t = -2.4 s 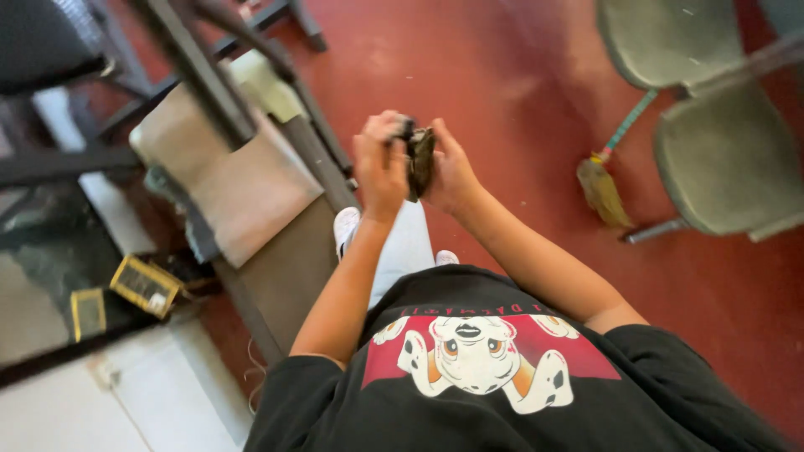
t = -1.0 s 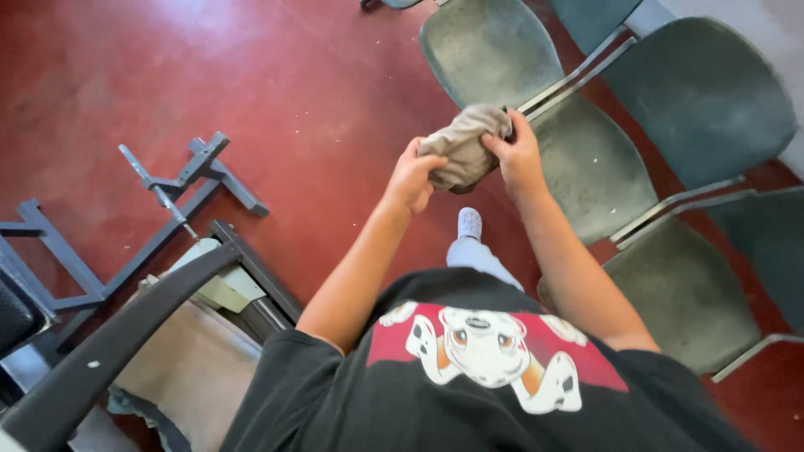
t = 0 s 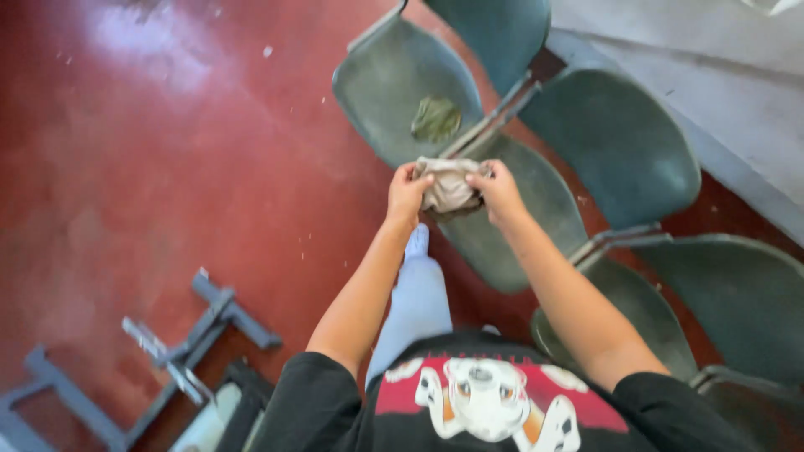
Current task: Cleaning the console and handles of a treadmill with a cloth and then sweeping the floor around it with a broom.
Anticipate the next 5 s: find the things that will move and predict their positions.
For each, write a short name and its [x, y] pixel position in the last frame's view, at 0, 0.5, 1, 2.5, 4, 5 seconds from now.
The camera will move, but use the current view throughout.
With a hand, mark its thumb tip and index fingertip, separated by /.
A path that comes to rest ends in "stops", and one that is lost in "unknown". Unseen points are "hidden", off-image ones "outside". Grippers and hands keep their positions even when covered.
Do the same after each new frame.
dirty beige cloth: [450, 187] [433, 118] [433, 118] hidden hidden hidden
straw broom with teal handle: [589, 368] [589, 368] [589, 368] [589, 368] [569, 359] [490, 437]
left hand: [432, 174]/[424, 160] [423, 128]/[395, 113] [463, 174]/[471, 134] outside outside/[549, 438] outside
right hand: [469, 174]/[476, 163] [457, 131]/[476, 124] [475, 173]/[489, 141] outside [536, 415]/[540, 408] outside

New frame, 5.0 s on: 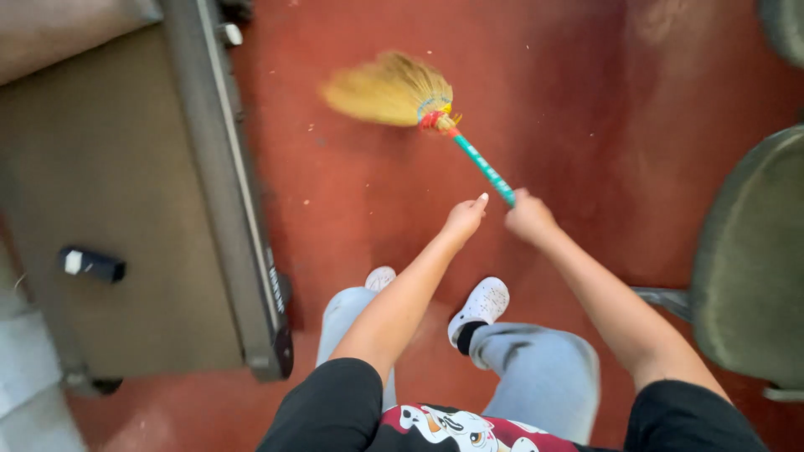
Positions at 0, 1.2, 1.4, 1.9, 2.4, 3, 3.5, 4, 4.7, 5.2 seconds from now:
straw broom with teal handle: [456, 136] [380, 282] [319, 304] [138, 332] outside [22, 291] [68, 306] outside outside outside
left hand: [486, 199]/[487, 208] [375, 375]/[361, 369] [357, 400]/[349, 389] outside outside/[135, 451] [123, 451]/[132, 425] outside outside outside outside
right hand: [514, 211]/[513, 201] [441, 308]/[442, 307] [399, 389]/[398, 386] outside [140, 447]/[131, 401] [131, 396]/[131, 349] [133, 388]/[132, 350] outside outside outside

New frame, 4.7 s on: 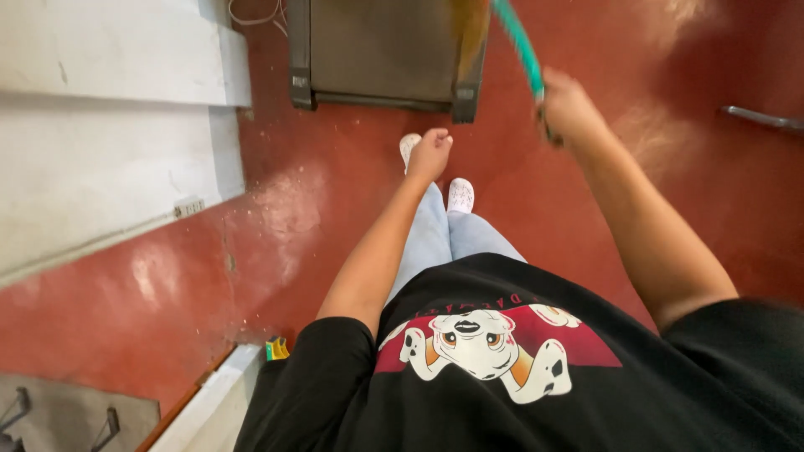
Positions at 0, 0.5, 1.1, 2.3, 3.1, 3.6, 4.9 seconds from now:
straw broom with teal handle: [502, 10] [480, 101] [462, 131] [431, 115] [431, 51] outside outside
left hand: [450, 140]/[444, 134] [434, 177]/[428, 171] [410, 197]/[406, 189] [390, 199]/[388, 186] [415, 94]/[414, 88] [417, 35]/[416, 30] outside
right hand: [537, 96]/[532, 91] [525, 157]/[518, 149] [502, 195]/[496, 183] [473, 178]/[468, 166] [498, 59]/[494, 58] outside outside

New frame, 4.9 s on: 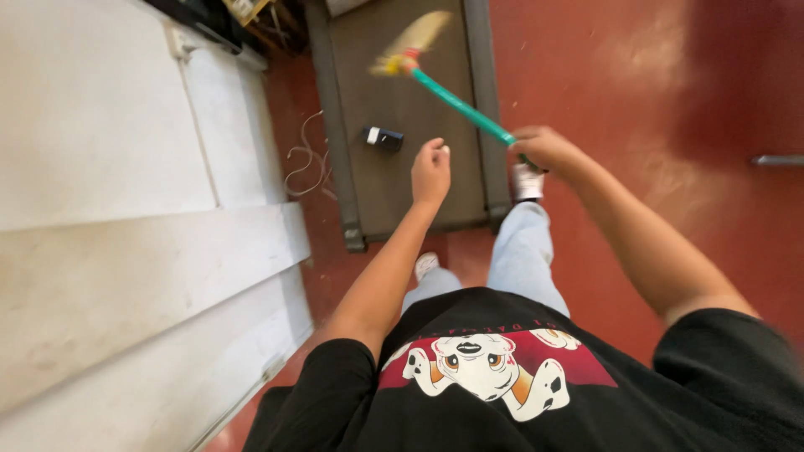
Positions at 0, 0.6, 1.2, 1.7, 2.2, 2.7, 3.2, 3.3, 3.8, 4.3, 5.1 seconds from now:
straw broom with teal handle: [416, 73] [417, 70] [499, 30] [511, 31] outside outside [496, 111] [504, 72] outside outside outside
left hand: [446, 151]/[441, 143] [450, 89]/[432, 90] [504, 42]/[490, 40] [498, 66]/[485, 67] [505, 64]/[493, 63] [516, 71]/[505, 71] [535, 101]/[524, 102] [540, 86]/[529, 87] outside outside outside
right hand: [514, 149]/[509, 141] [476, 92]/[467, 89] [584, 71]/[573, 63] [600, 71]/[590, 58] [583, 52]/[575, 40] [558, 44]/[561, 40] [599, 132]/[583, 129] [594, 97]/[576, 91] [621, 1]/outside outside outside

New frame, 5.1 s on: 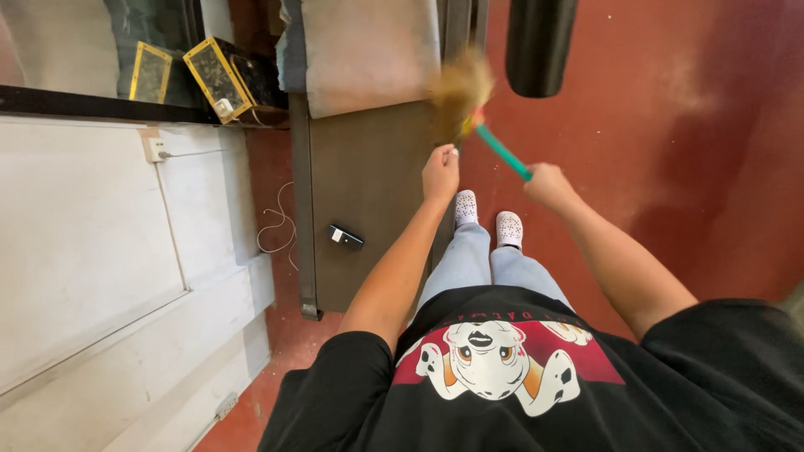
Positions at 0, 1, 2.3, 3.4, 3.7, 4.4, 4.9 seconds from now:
straw broom with teal handle: [481, 129] [431, 33] [545, 7] outside outside [535, 10] outside
left hand: [454, 151]/[450, 146] [433, 142]/[434, 141] [498, 138]/[497, 137] [554, 111]/[549, 112] [550, 127]/[546, 129] [543, 153]/[541, 153] [529, 181]/[527, 180]
right hand: [528, 187]/[522, 172] [473, 117]/[472, 105] [563, 99]/[563, 92] [642, 24]/[635, 15] outside [575, 69]/[573, 75] [646, 48]/[647, 54]

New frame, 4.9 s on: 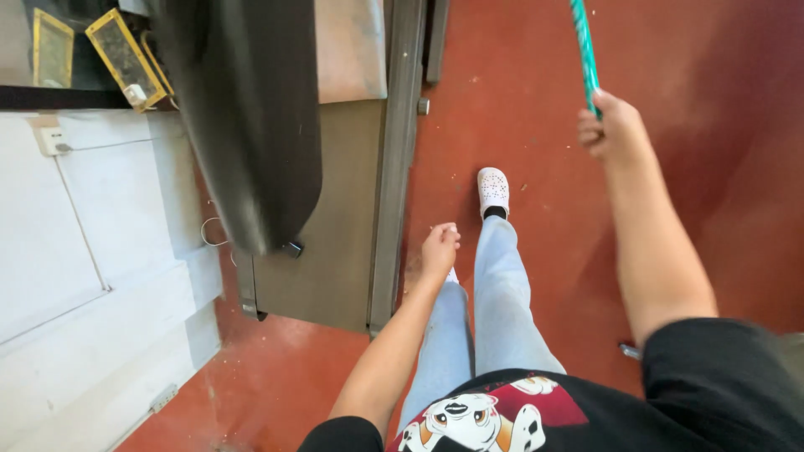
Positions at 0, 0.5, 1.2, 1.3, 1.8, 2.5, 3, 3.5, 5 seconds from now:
straw broom with teal handle: [579, 13] [462, 161] [442, 306] [439, 295] [425, 194] [478, 253] [499, 256] [456, 242] [452, 150]
left hand: [453, 226]/[455, 222] [435, 272]/[436, 267] [434, 307]/[434, 302] [436, 305]/[436, 300] [470, 256]/[464, 240] [481, 313]/[477, 302] [476, 319]/[474, 309] [488, 310]/[488, 304] [504, 240]/[502, 235]
right hand: [593, 89]/[595, 96] [506, 225]/[505, 212] [512, 297]/[493, 291] [497, 289]/[484, 283] [491, 211]/[483, 204] [534, 311]/[532, 295] [556, 286]/[554, 283] [551, 318]/[549, 308] [510, 195]/[520, 197]

